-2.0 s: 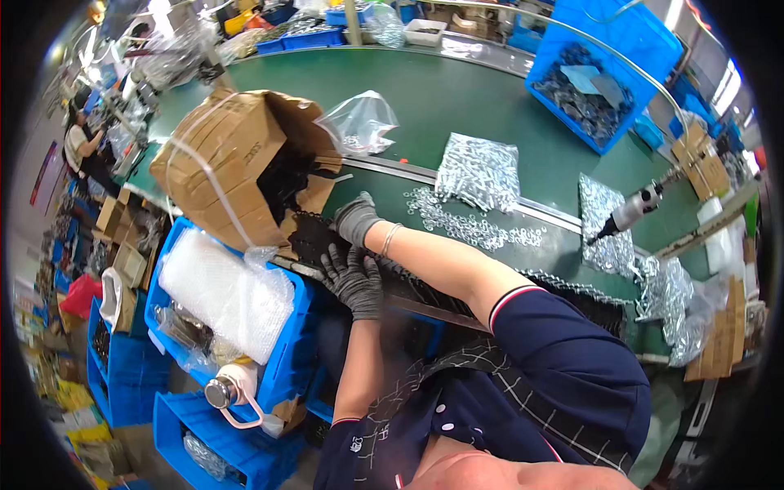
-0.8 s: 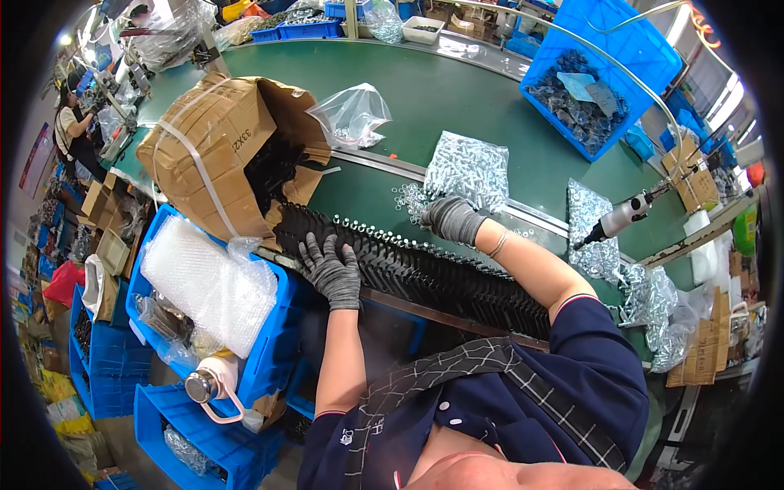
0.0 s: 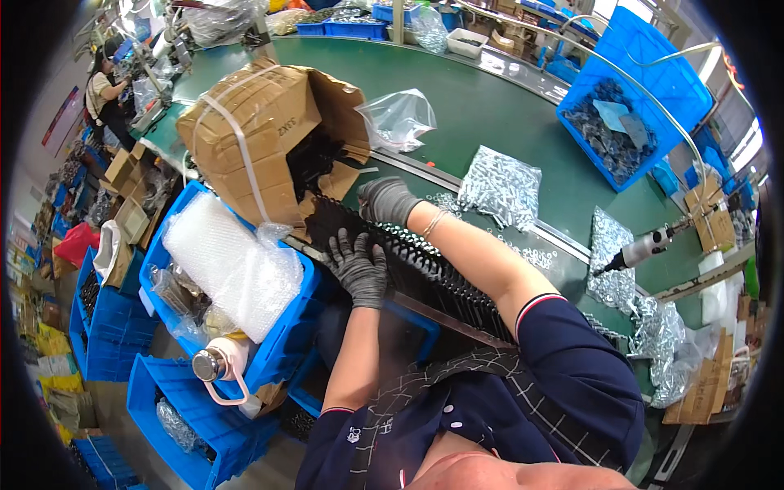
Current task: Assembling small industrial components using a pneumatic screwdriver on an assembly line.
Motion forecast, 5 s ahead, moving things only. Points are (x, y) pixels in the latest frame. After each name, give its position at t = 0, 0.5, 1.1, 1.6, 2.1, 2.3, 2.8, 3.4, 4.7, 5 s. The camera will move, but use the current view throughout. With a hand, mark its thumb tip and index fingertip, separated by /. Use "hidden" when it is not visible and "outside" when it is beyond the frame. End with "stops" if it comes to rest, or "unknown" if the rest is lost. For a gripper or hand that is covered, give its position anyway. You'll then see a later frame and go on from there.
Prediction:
right hand: (367, 209)/(369, 202) (359, 214)/(356, 211) (357, 213)/(357, 207) (355, 215)/(354, 200) (360, 221)/(358, 215) (357, 220)/(357, 212) (361, 218)/(357, 213) (357, 218)/(359, 211) (350, 221)/(360, 210) (468, 215)/(467, 207)

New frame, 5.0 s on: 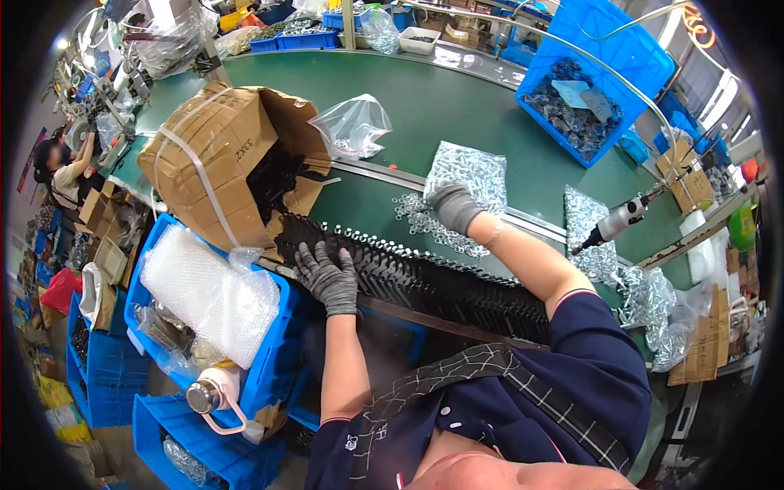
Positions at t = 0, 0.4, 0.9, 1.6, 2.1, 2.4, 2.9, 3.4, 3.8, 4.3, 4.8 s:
right hand: (439, 212)/(436, 203) (453, 208)/(453, 200) (425, 227)/(422, 226) (370, 212)/(370, 206) (324, 222)/(323, 220) (330, 220)/(328, 217) (322, 224)/(323, 221) (320, 223)/(317, 213) (318, 230)/(319, 220) (314, 224)/(321, 214) (438, 204)/(433, 200)

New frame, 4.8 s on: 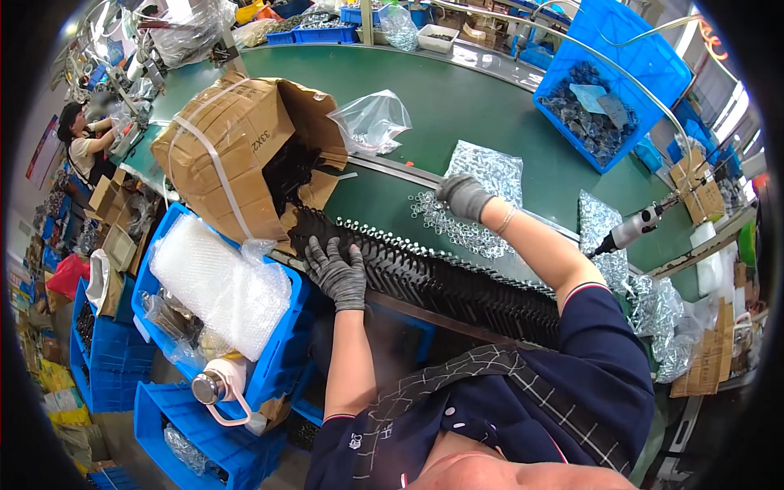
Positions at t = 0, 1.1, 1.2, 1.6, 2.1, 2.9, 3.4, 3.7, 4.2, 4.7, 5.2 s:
small silver bolts: hidden hidden hidden hidden hidden hidden hidden hidden (455, 199) (425, 212) (422, 212)
right hand: (453, 203)/(449, 199) (414, 217)/(413, 209) (387, 207)/(389, 198) (329, 218)/(329, 214) (326, 219)/(324, 216) (324, 219)/(324, 205) (321, 221)/(321, 215) (330, 221)/(336, 215) (464, 210)/(460, 207) (430, 229)/(428, 225) (432, 228)/(433, 224)

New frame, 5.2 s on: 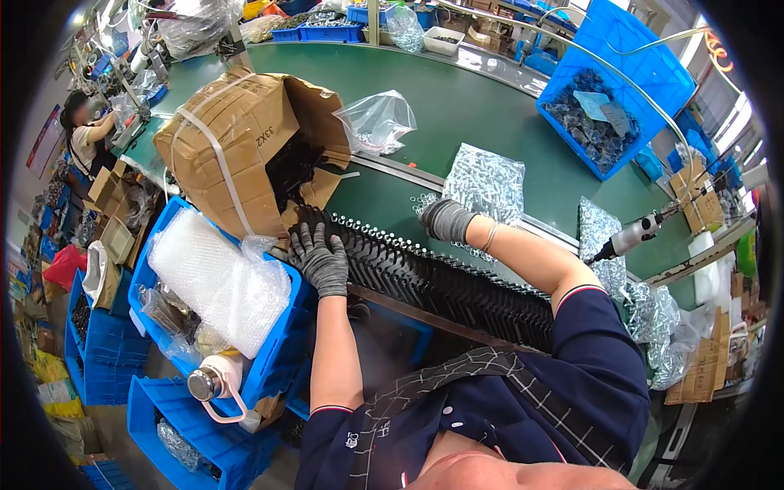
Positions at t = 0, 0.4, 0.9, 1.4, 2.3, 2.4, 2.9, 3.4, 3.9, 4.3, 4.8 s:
right hand: (433, 230)/(433, 226) (436, 220)/(433, 218) (440, 226)/(436, 221) (338, 203)/(337, 198) (325, 212)/(330, 203) (326, 212)/(329, 203) (333, 212)/(332, 208) (330, 213)/(331, 208) (327, 211)/(327, 204) (328, 213)/(327, 205) (322, 213)/(317, 197)

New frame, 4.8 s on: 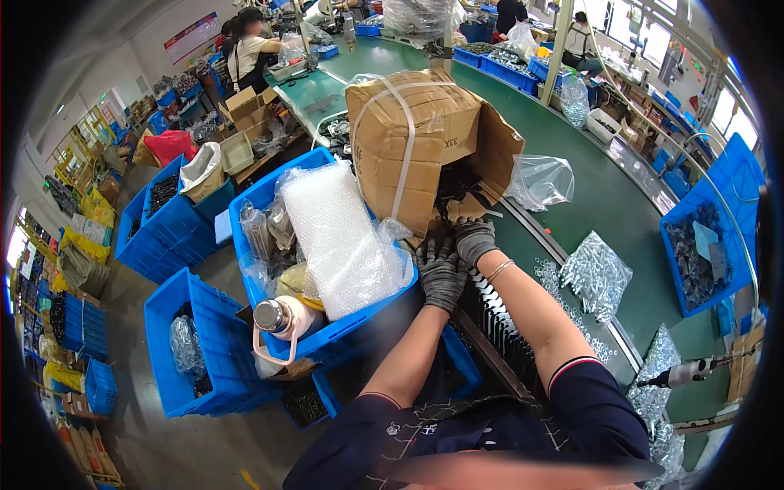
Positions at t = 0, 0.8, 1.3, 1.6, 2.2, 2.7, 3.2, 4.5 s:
small silver bolts: hidden hidden (572, 266) (549, 278) hidden hidden hidden hidden
left hand: (465, 262)/(459, 248) (457, 259)/(452, 243) (458, 258)/(456, 247) (459, 258)/(456, 247) (458, 260)/(454, 248) (461, 259)/(456, 246) (459, 259)/(455, 245) (454, 258)/(445, 239)
right hand: (459, 231)/(460, 215) (468, 232)/(473, 227) (568, 281)/(565, 273) (550, 289)/(547, 284) (515, 257)/(518, 247) (457, 214)/(456, 208) (456, 225)/(455, 216) (480, 238)/(482, 231)

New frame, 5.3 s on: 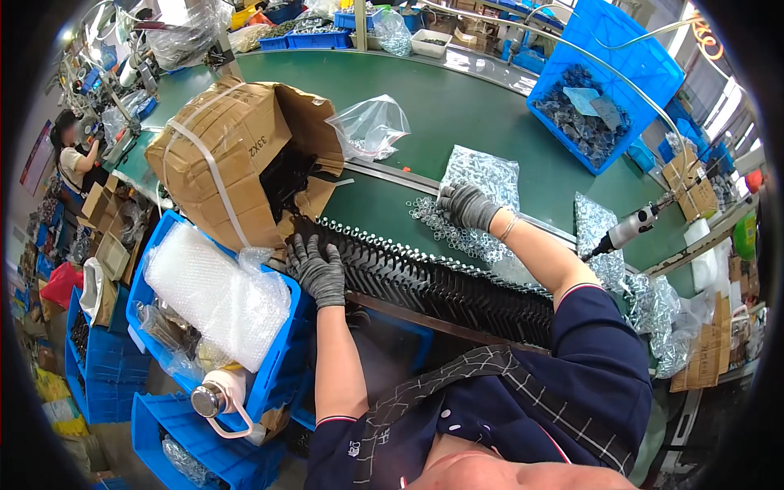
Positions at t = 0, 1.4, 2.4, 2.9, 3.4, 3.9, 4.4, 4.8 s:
small silver bolts: (445, 192) (414, 199) hidden hidden hidden hidden hidden hidden
right hand: (447, 213)/(443, 203) (416, 203)/(413, 201) (306, 216)/(303, 210) (308, 216)/(300, 205) (303, 218)/(298, 198) (317, 224)/(319, 214) (443, 204)/(440, 202) (436, 199)/(435, 195)

